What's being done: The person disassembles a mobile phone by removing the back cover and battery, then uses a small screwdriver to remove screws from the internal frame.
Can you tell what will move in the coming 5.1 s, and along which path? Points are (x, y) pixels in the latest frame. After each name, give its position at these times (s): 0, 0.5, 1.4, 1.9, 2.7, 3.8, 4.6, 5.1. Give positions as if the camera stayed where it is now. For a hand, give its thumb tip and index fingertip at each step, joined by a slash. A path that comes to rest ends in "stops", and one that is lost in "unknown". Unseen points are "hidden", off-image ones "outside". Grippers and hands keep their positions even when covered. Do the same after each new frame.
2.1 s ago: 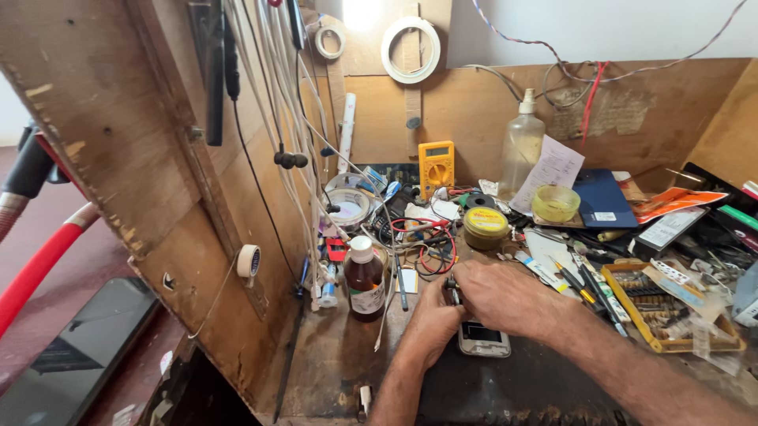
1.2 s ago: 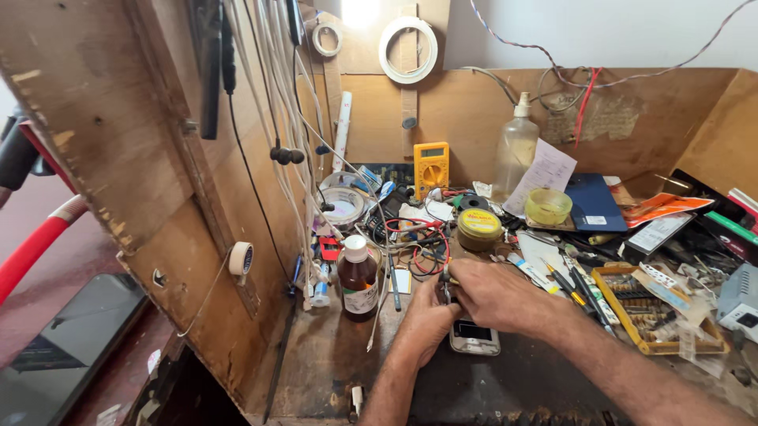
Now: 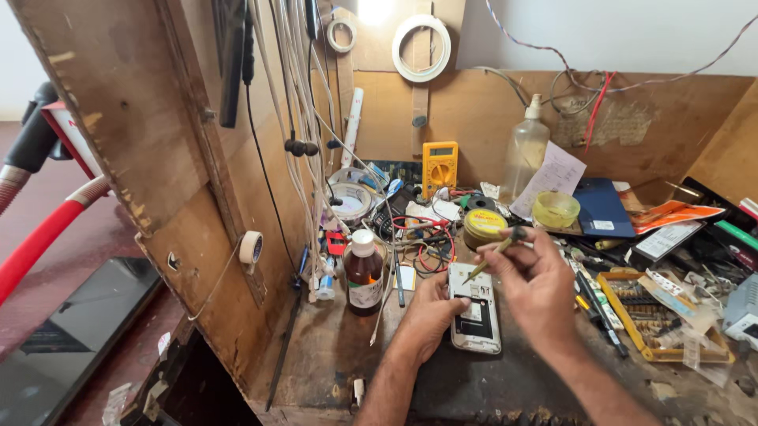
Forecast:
white mobile phone without back cover: (474, 309) (474, 310) (474, 312) (474, 312) (474, 313) (474, 324) stops
small yellow screwdriver: (491, 257) (481, 271) (476, 271) (475, 268) (479, 267) (465, 285) (458, 284) (458, 282)
right hand: (491, 253)/(500, 235) (480, 271)/(501, 239) (476, 272)/(490, 237) (471, 265)/(485, 230) (481, 262)/(498, 225) (464, 294)/(466, 288) stops

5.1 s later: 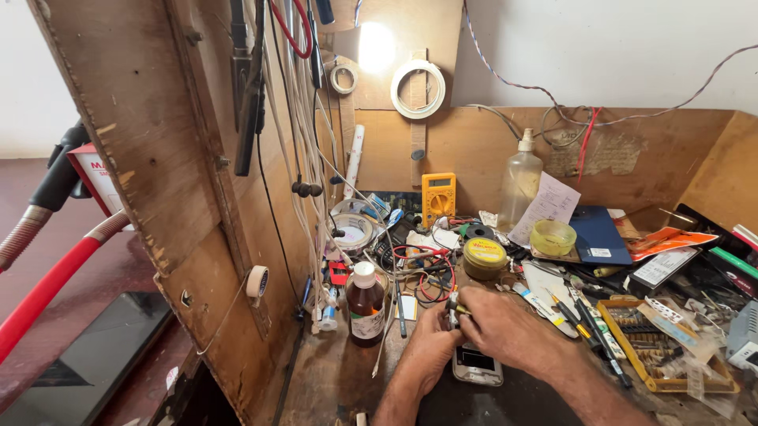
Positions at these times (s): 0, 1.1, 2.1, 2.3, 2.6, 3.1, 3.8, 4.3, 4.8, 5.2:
small yellow screwdriver: (458, 308) (556, 298) (530, 302) (530, 285) (497, 277) (482, 282) (474, 276) (471, 283) (464, 274) (467, 288)
left hand: (474, 330)/(473, 306) (471, 333)/(474, 306) (477, 314)/(473, 307) (478, 320)/(471, 295) (475, 320)/(476, 303) (475, 318)/(478, 304) (473, 319)/(474, 311) (471, 329)/(476, 315) (472, 324)/(475, 314) (474, 322)/(478, 316)
right hand: (463, 320)/(470, 311) (536, 288)/(543, 292) (553, 282)/(532, 288) (539, 277)/(544, 271) (494, 276)/(515, 241) (481, 282)/(496, 249) (458, 285)/(475, 247) (462, 292)/(476, 251) (457, 277)/(464, 249) (467, 286)/(470, 273)

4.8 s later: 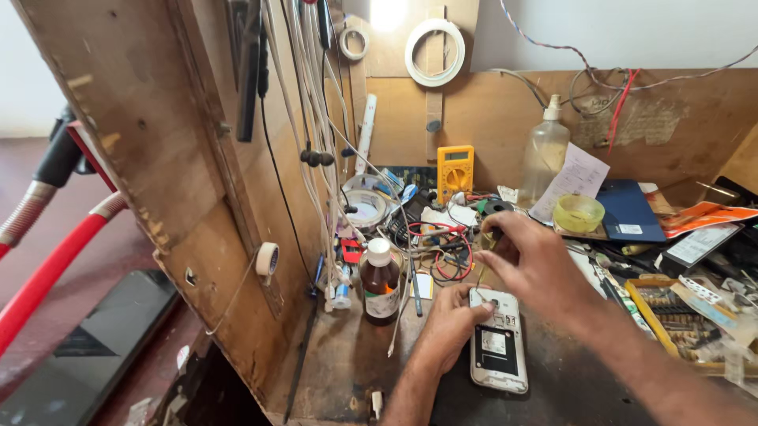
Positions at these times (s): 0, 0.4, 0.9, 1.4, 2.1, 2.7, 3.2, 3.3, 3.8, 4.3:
small yellow screwdriver: (488, 254) (490, 270) (482, 282) hidden hidden (582, 193) (656, 108) (640, 126) (532, 229) (515, 287)
right hand: (481, 257)/(488, 228) (491, 267)/(493, 254) (496, 282)/(496, 271) (502, 274)/(504, 267) (490, 285)/(496, 279) (592, 174)/(553, 162) (697, 52)/(640, 6) (674, 75)/(616, 35) (533, 194)/(521, 221) (504, 293)/(503, 280)

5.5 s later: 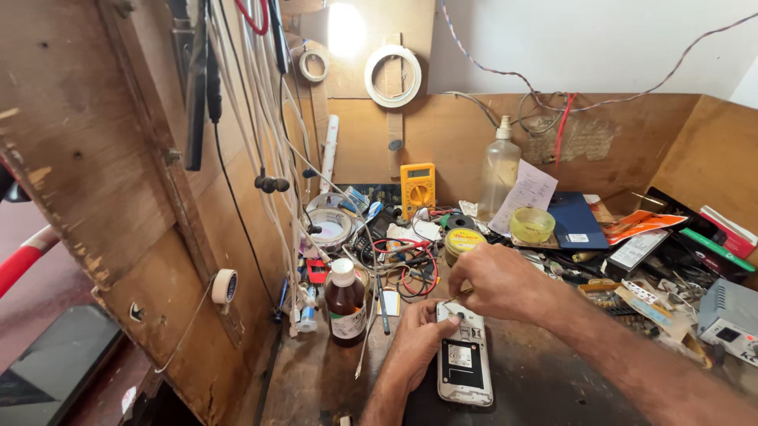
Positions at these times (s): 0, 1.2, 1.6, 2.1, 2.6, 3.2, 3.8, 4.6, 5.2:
small yellow screwdriver: (461, 295) hidden (453, 275) (458, 272) (462, 271) (464, 272) (461, 267) (467, 265) (503, 266)
left hand: (459, 321)/(461, 314) (459, 320)/(467, 309) (460, 318)/(465, 313) (460, 322)/(467, 311) (461, 320)/(465, 313) (459, 322)/(461, 317) (459, 318)/(464, 311) (458, 323)/(465, 312) (456, 318)/(447, 304)
right hand: (468, 299)/(454, 291) (466, 289)/(471, 283) (448, 281)/(433, 256) (447, 273)/(457, 238) (462, 271)/(464, 237) (456, 271)/(467, 236) (449, 279)/(465, 240) (456, 266)/(465, 238) (501, 263)/(515, 230)

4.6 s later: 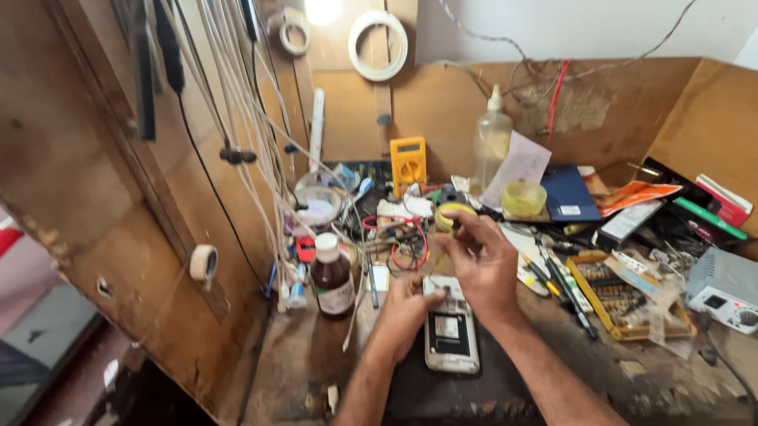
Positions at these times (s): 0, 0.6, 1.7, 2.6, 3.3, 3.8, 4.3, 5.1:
white mobile phone without back cover: (449, 324) (452, 321) (465, 312) stops
small yellow screwdriver: (450, 240) (486, 239) (482, 251) (462, 258) stops
left hand: (445, 297)/(452, 287) (444, 293)/(435, 280) (421, 267)/(427, 241) (424, 275)/(436, 253) (427, 266)/(432, 238) (427, 273)/(421, 242) (429, 272)/(419, 247) (428, 270)/(430, 250)
right hand: (439, 241)/(447, 213) (483, 236)/(497, 202) (477, 256)/(483, 232) (463, 268)/(466, 252) (460, 276)/(465, 265) (459, 275)/(469, 269) (458, 274)/(466, 264) (458, 276)/(465, 261)

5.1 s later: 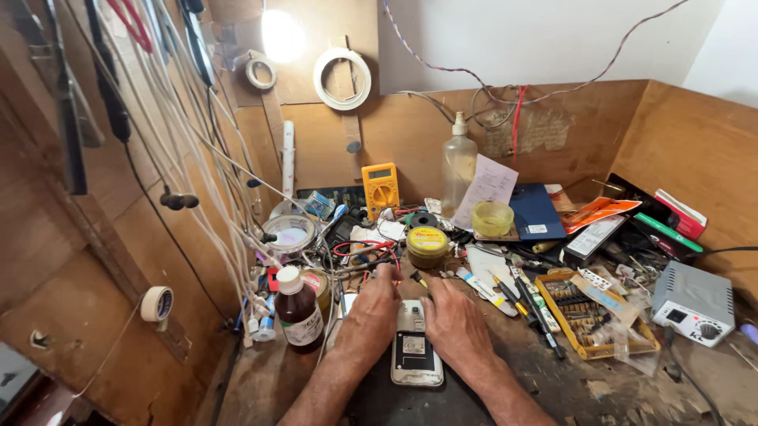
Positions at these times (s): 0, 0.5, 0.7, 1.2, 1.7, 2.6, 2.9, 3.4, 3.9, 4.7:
small yellow screwdriver: (423, 282) (424, 283) (424, 284) (424, 283) (422, 285) (421, 280) (423, 280) (469, 270) (485, 261) (431, 304)
left hand: (393, 295)/(394, 275) (400, 303)/(410, 285) (386, 311)/(400, 285) (395, 299)/(386, 280) (395, 297)/(384, 279) (391, 301)/(395, 280) (388, 304)/(397, 281) (397, 301)/(392, 288) (404, 308)/(396, 295) (401, 306)/(400, 300)
right hand: (423, 300)/(430, 285) (425, 301)/(428, 275) (424, 301)/(429, 278) (424, 299)/(430, 281) (423, 300)/(427, 279) (426, 291)/(427, 280) (431, 293)/(431, 281) (452, 249)/(446, 251) (468, 231)/(461, 234) (416, 288)/(422, 294)

